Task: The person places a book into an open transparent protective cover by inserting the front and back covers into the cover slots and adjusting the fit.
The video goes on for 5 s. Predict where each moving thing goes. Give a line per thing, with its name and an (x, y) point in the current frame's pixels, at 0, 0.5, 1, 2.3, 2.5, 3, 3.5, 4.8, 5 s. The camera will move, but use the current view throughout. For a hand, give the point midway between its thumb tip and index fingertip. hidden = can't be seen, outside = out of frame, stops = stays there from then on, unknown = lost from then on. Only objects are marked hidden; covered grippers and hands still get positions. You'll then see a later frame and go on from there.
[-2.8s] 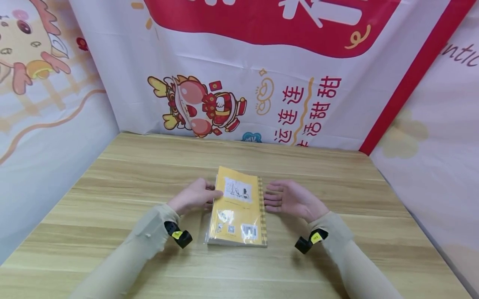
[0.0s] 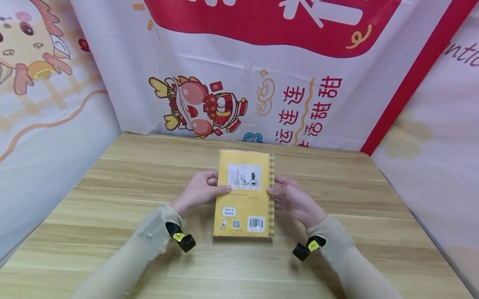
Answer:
yellow book in clear cover: (244, 193) (245, 191) (246, 192) (245, 191) (247, 188) (253, 175) (246, 170) (253, 166) (251, 166)
left hand: (227, 183) (227, 181) (227, 181) (227, 175) (224, 169) (232, 177) (248, 195) (238, 177) (237, 174)
right hand: (261, 183) (263, 182) (263, 176) (266, 170) (268, 168) (274, 164) (270, 168) stops

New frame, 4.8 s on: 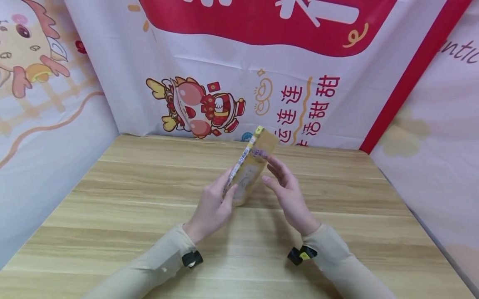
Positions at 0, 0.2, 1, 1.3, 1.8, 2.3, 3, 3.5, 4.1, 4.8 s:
yellow book in clear cover: (250, 166) (248, 166) (254, 165) (254, 166) (249, 173) (247, 177) (248, 178) (247, 178) (247, 181) (247, 186)
left hand: (235, 177) (234, 174) (234, 172) (232, 171) (227, 171) (227, 172) (227, 172) (227, 173) (226, 177) (226, 183)

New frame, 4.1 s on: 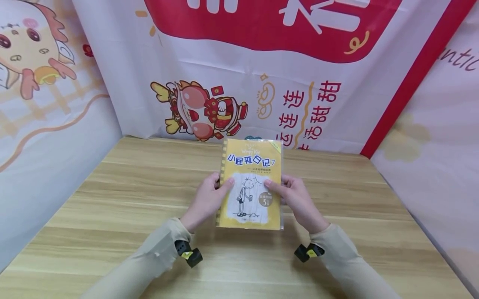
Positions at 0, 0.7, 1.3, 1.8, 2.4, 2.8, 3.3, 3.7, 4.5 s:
yellow book in clear cover: (251, 184) (250, 188) (250, 191) (248, 193) (248, 196) (247, 198) (248, 200) (247, 202) (245, 206)
left hand: (230, 179) (230, 185) (227, 184) (225, 187) (225, 189) (222, 189) (222, 194) (220, 199) (220, 199)
right hand: (261, 179) (263, 188) (264, 192) (263, 195) (262, 197) (264, 199) (264, 201) (263, 202) (263, 205)

